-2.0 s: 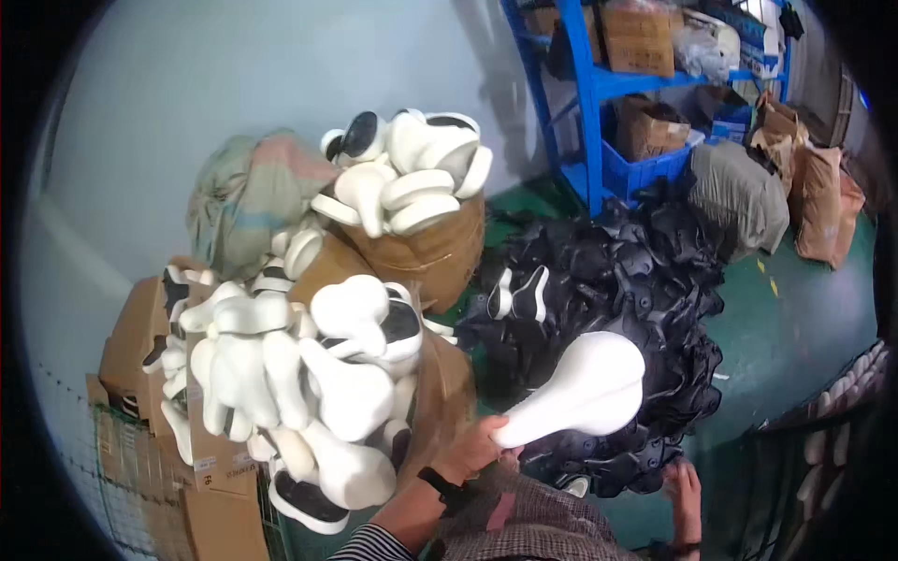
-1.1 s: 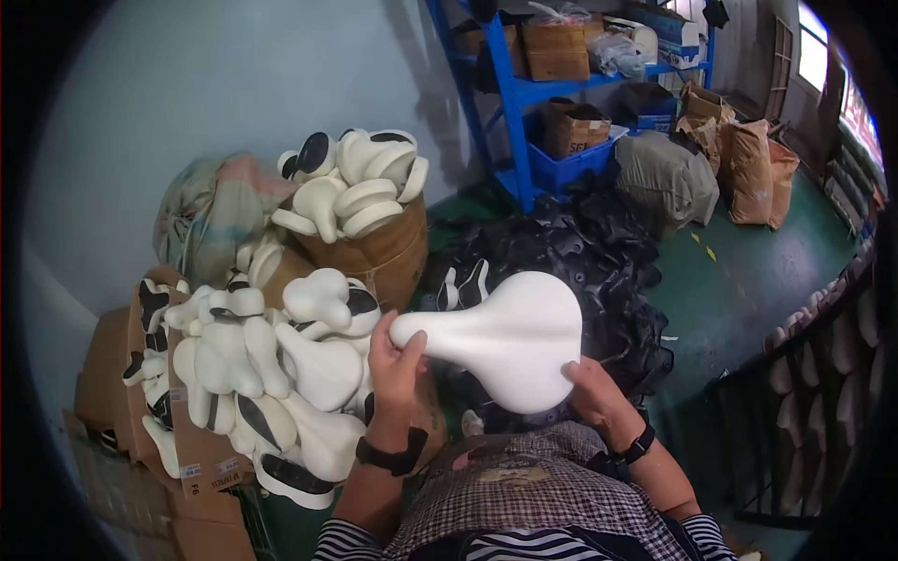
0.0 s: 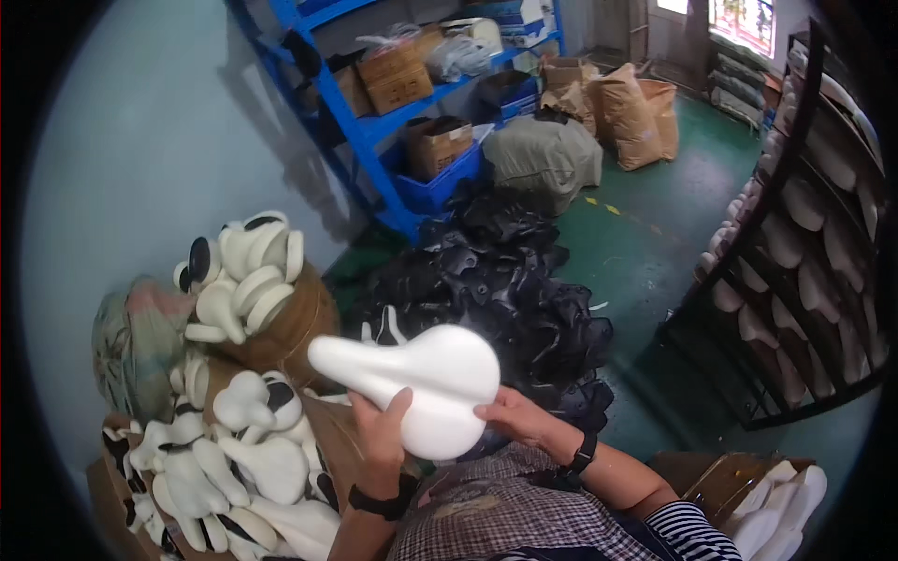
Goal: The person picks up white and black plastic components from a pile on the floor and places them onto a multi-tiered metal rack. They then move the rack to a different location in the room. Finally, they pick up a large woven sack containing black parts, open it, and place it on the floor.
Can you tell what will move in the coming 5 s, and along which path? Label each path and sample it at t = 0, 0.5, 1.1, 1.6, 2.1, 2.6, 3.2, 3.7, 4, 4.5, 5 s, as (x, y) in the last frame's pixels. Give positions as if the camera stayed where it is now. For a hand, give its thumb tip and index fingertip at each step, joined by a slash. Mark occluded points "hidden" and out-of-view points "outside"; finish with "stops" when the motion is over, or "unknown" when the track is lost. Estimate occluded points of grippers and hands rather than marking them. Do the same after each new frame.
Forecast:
white foam bicycle saddle: (421, 384) (423, 441) (363, 476) (352, 478) (364, 498) (375, 495) (370, 492) (367, 490) (352, 473) (348, 458) (191, 549)
white saddle with black base: (390, 327) (390, 327) (390, 327) (390, 327) (390, 330) (356, 347) (372, 363) (383, 372) (415, 369) (442, 376) (323, 419)
white saddle with black base: (366, 332) (366, 332) (366, 332) (366, 332) (366, 332) (370, 334) (373, 335) (380, 343) (408, 336) (422, 329) (290, 349)
left hand: (406, 394)/(370, 366) (410, 441)/(389, 413) (377, 483)/(346, 478) (378, 498)/(356, 509) (385, 506)/(368, 521) (379, 506)/(365, 521) (378, 509)/(365, 525) (373, 501)/(358, 515) (366, 487)/(349, 499) (370, 469)/(344, 474) outside/(202, 560)
right hand: (477, 406)/(462, 387) (479, 489)/(462, 462) (470, 446)/(468, 443) (432, 348)/(434, 345) (409, 339)/(419, 333) (379, 341)/(380, 331) (387, 354)/(389, 347) (412, 365)/(409, 356) (450, 362)/(447, 354) (476, 353)/(470, 335) (364, 390)/(363, 356)

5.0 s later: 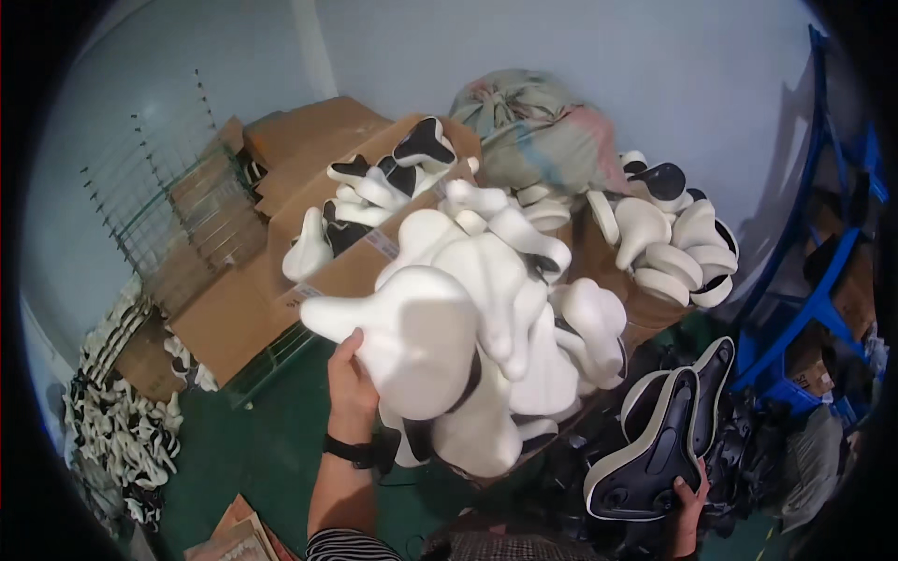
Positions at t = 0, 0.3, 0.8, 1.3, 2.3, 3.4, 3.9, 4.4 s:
white foam bicycle saddle: (407, 334) (433, 354) (438, 356) (438, 356) hidden hidden hidden hidden
white saddle with black base: (651, 456) (610, 377) (449, 252) (435, 249) hidden hidden hidden hidden
white saddle with black base: (702, 390) (611, 296) (488, 197) (496, 202) hidden hidden hidden hidden
left hand: (358, 331)/(372, 316) (398, 346)/(408, 344) (369, 302)/(367, 286) (396, 255)/(380, 230) (672, 385)/(677, 362) unknown
right hand: (681, 481)/(698, 456) (656, 413)/(671, 376) (486, 256)/(514, 240) (607, 300)/(624, 288) outside unknown

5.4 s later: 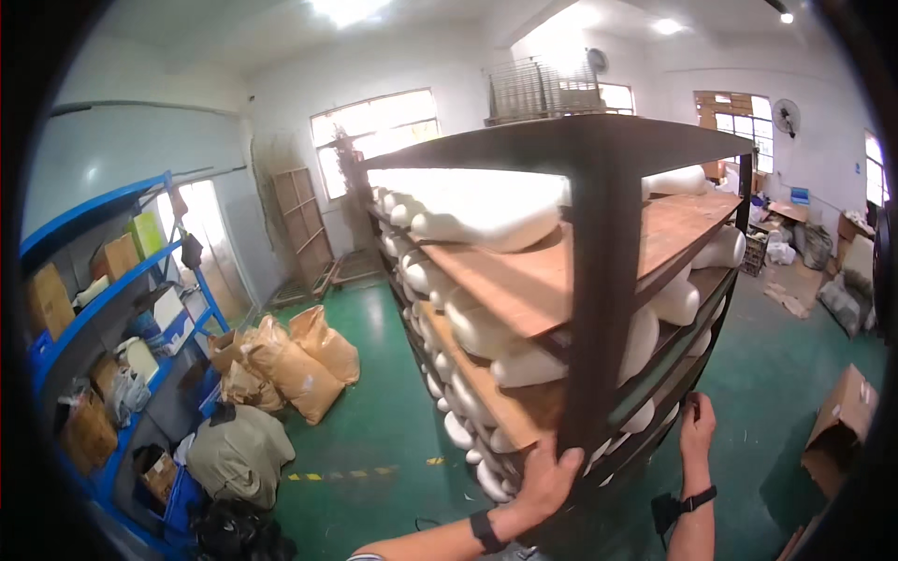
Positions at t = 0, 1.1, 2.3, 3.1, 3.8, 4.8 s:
multi-tiered metal rack of saddles: (554, 316) (537, 322) (450, 289) (501, 287) (477, 247) (428, 260)
left hand: (581, 447)/(562, 423) (369, 471)/(366, 472) (284, 359)/(286, 362) (449, 243)/(456, 254) (443, 211)/(449, 211) (448, 198)/(453, 200)
right hand: (692, 401)/(692, 393) (695, 318)/(705, 302) (383, 286)/(392, 281) (366, 311)/(369, 325) (409, 236)/(420, 239) (395, 215)/(405, 222)

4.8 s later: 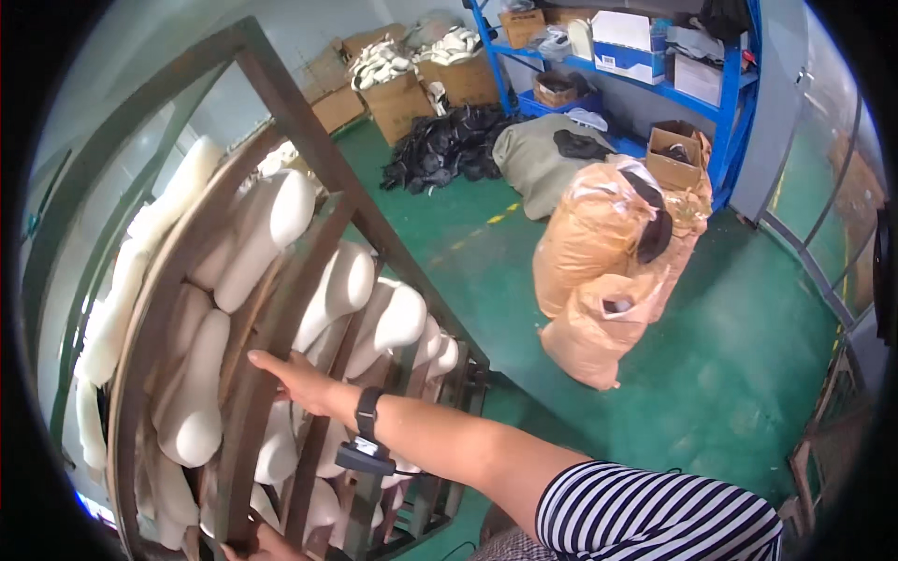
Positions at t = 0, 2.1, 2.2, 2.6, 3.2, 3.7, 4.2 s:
multi-tiered metal rack of saddles: (267, 337) hidden hidden (815, 487) hidden hidden hidden
right hand: (256, 357)/(254, 361) (761, 212)/(744, 233) (761, 209)/(745, 231) (793, 214)/(791, 238) (822, 178)/(826, 203) unknown

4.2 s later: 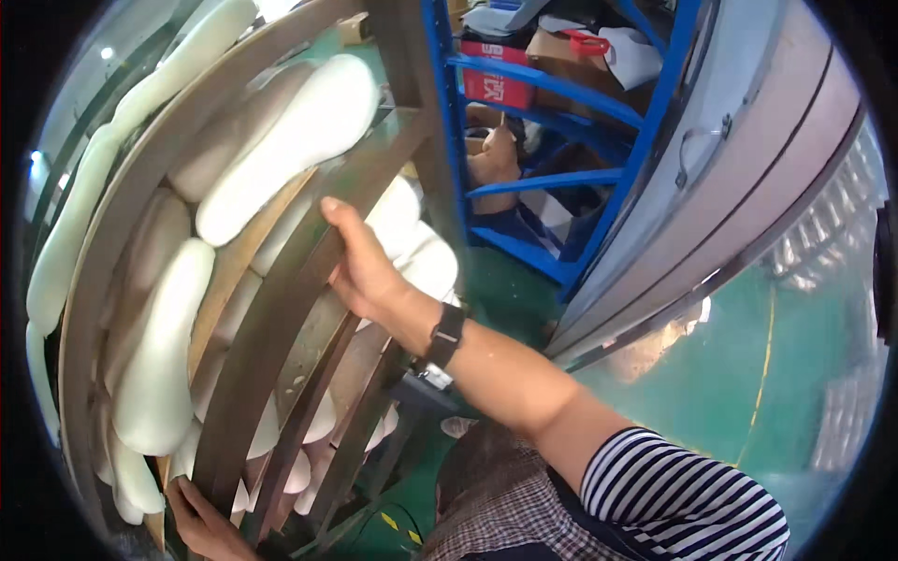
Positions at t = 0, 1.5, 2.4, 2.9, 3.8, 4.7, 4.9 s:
multi-tiered metal rack of saddles: (260, 309) (195, 358) (217, 332) (226, 371) (207, 483) (101, 490) (135, 427)
left hand: (178, 480)/(171, 477) outside unknown
right hand: (333, 199)/(300, 213) (473, 312)/(442, 330) (615, 531)/(601, 503) (363, 416)/(315, 397) (352, 497)/(301, 436) outside unknown

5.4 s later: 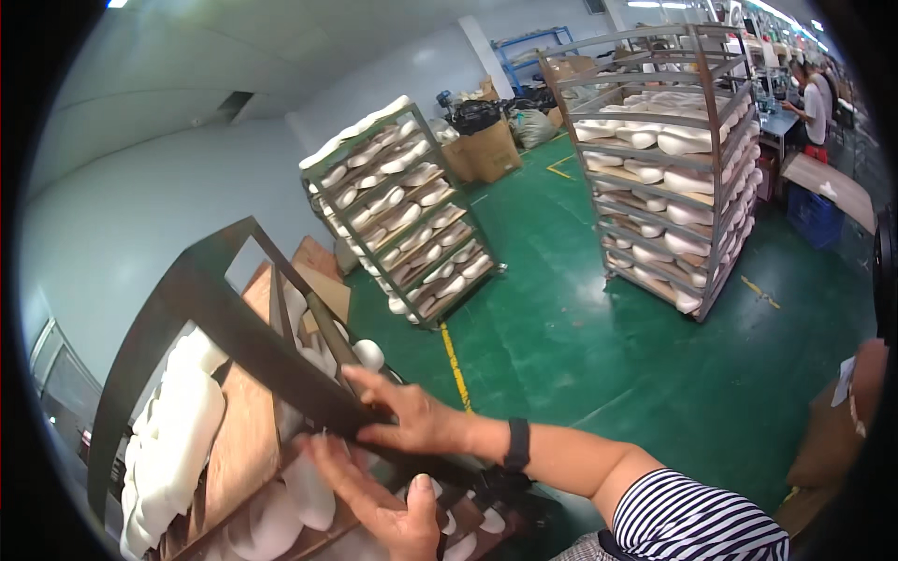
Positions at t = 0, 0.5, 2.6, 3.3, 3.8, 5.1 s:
multi-tiered metal rack of saddles: (281, 435) (300, 408) (345, 350) (279, 374) hidden hidden
clear plastic door curtain: (59, 393) (59, 393) (59, 393) (59, 393) (59, 393) (183, 456)
left hand: (432, 479)/(319, 441) outside (343, 443)/(302, 419) outside unknown
right hand: (368, 440)/(352, 367) (449, 208)/(458, 193) unknown

